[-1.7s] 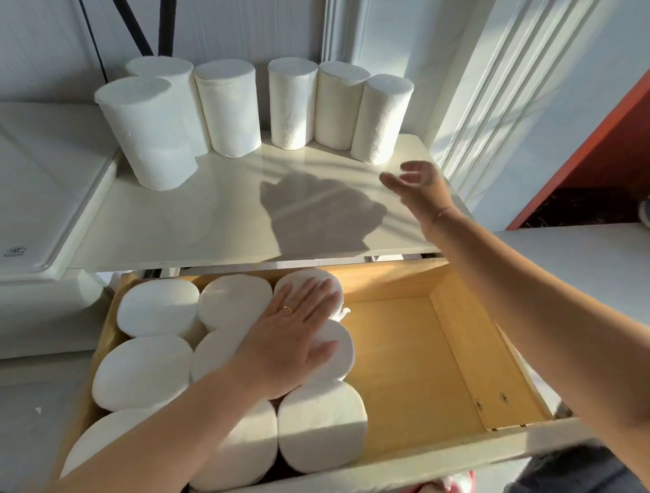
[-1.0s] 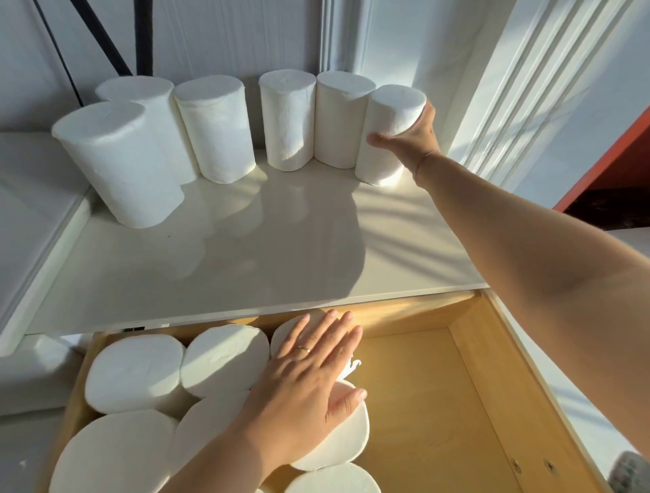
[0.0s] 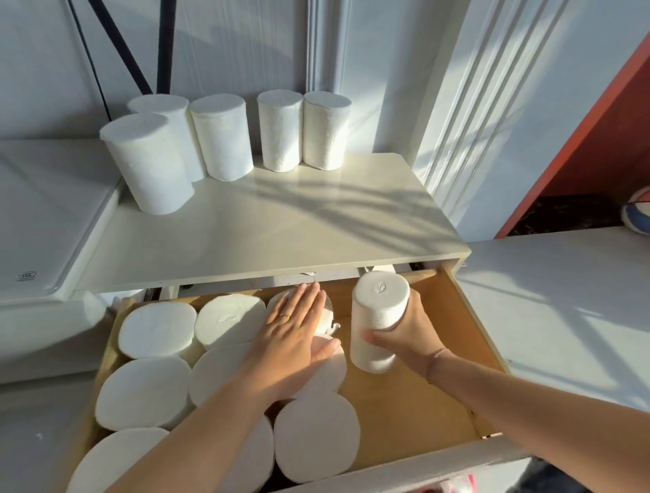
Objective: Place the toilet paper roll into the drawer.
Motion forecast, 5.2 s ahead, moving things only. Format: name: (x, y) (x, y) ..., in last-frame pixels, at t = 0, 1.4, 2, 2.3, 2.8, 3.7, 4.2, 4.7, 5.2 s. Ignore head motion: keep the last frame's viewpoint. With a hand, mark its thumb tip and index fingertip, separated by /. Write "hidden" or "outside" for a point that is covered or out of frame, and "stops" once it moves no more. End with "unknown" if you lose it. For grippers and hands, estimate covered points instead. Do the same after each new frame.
white toilet paper roll: (378, 320) (363, 313) stops
white toilet paper roll: (147, 164) (147, 164) (150, 162) (150, 163) (247, 215) (409, 340) (399, 361) (378, 367) (377, 367)
left hand: (339, 326)/(313, 306) (233, 312)/(217, 268) (205, 301)/(183, 258) (205, 301)/(186, 259) (234, 312)/(216, 270) (348, 353)/(332, 321) (346, 358)/(338, 308) (352, 364)/(346, 309) (345, 353)/(337, 302)
right hand: (360, 337)/(383, 286) (281, 241)/(297, 218) (121, 176)/(180, 138) (123, 179)/(177, 142) (231, 246)/(246, 195) (406, 372)/(417, 314) (406, 338)/(406, 332) (389, 366)/(392, 357) (390, 319)/(414, 347)

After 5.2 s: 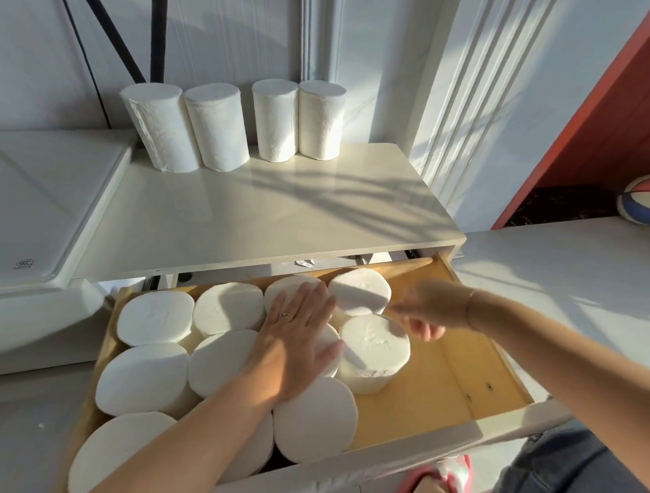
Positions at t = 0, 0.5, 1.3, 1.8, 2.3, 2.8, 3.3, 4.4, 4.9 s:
white toilet paper roll: (321, 120) (321, 120) (337, 137) (451, 246) (412, 307) (422, 324) (443, 393) (385, 403) (387, 396)
left hand: (341, 336)/(333, 289) (324, 260)/(308, 229) (322, 261)/(309, 232) (355, 327)/(344, 292) (359, 322)/(338, 306) (372, 354)/(353, 288) (378, 359)/(354, 286) (372, 349)/(357, 287) (319, 313)/(308, 267)
right hand: (385, 304)/(409, 331) (324, 146)/(353, 133) (323, 143)/(349, 123) (446, 265)/(444, 216) (408, 332)/(420, 288) (399, 297)/(387, 286) (428, 351)/(420, 357) (392, 403)/(390, 395) (360, 252)/(382, 261)

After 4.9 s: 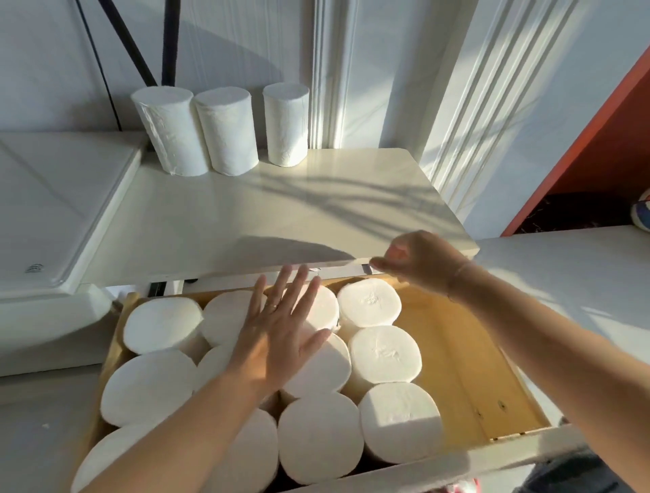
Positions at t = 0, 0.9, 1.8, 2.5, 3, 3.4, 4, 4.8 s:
white toilet paper roll: (286, 124) (287, 123) (454, 257) (441, 309) (425, 306) (431, 289) (421, 288) (421, 288)
left hand: (328, 324)/(317, 275) (298, 249)/(282, 221) (383, 299)/(363, 256) (440, 309)/(428, 268) (441, 335)/(417, 271) (406, 295)/(424, 269) (348, 314)/(346, 275) (270, 268)/(257, 243)
right hand: (371, 262)/(393, 271) (268, 122)/(302, 96) (432, 275)/(481, 215) (445, 310)/(450, 277) (429, 317)/(433, 294) (419, 315)/(413, 312) (400, 295)/(414, 313) (205, 134)/(255, 98)

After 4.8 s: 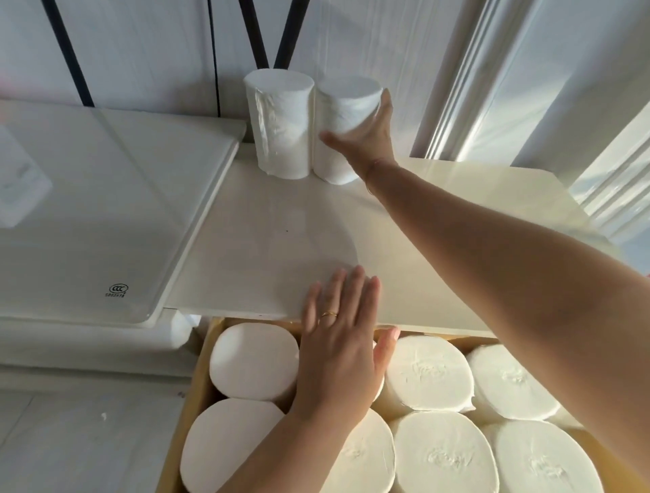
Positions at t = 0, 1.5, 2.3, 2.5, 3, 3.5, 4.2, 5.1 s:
white toilet paper roll: (345, 130) outside (643, 480) (643, 482) outside stops
white toilet paper roll: (280, 124) (280, 124) (280, 124) (280, 124) (280, 124) (280, 124) (298, 144) outside
left hand: (388, 324)/(369, 283) outside/(649, 413) (612, 458)/(590, 385) (606, 456)/(588, 384) (439, 339)/(412, 277) (341, 276)/(320, 236) (335, 276)/(319, 236) outside
right hand: (319, 132)/(383, 91) outside (619, 484)/(584, 468) (622, 484)/(589, 480) (494, 335)/(542, 285) (278, 152)/(329, 118) (276, 154)/(313, 122) outside

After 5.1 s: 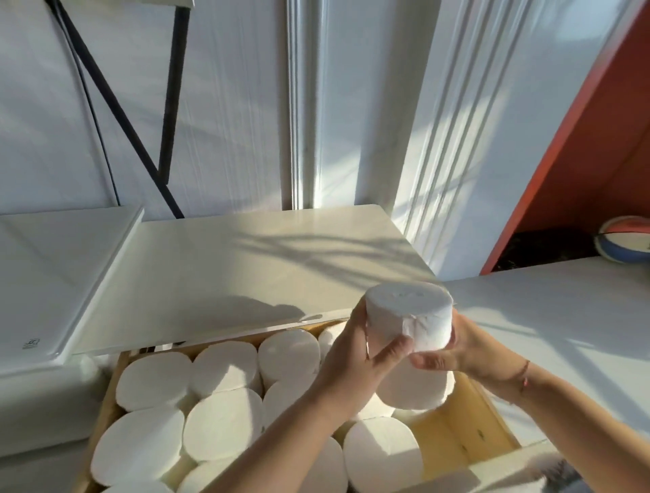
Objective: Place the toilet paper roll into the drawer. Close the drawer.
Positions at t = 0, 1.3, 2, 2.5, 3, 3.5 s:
white toilet paper roll: (409, 341) (468, 442) (467, 454) (467, 454) (467, 454) hidden
wooden drawer with cream front: (292, 419) (292, 419) (292, 419) (310, 432) (303, 378) (299, 344)
left hand: (414, 337)/(392, 295) (463, 445)/(437, 402) (370, 461)/(358, 419) outside (268, 446)/(261, 403) (262, 357)/(248, 309)
right hand: (406, 359)/(392, 305) (469, 436)/(460, 427) (375, 483)/(376, 425) outside/(342, 463) (314, 429)/(325, 372) (294, 348)/(316, 296)

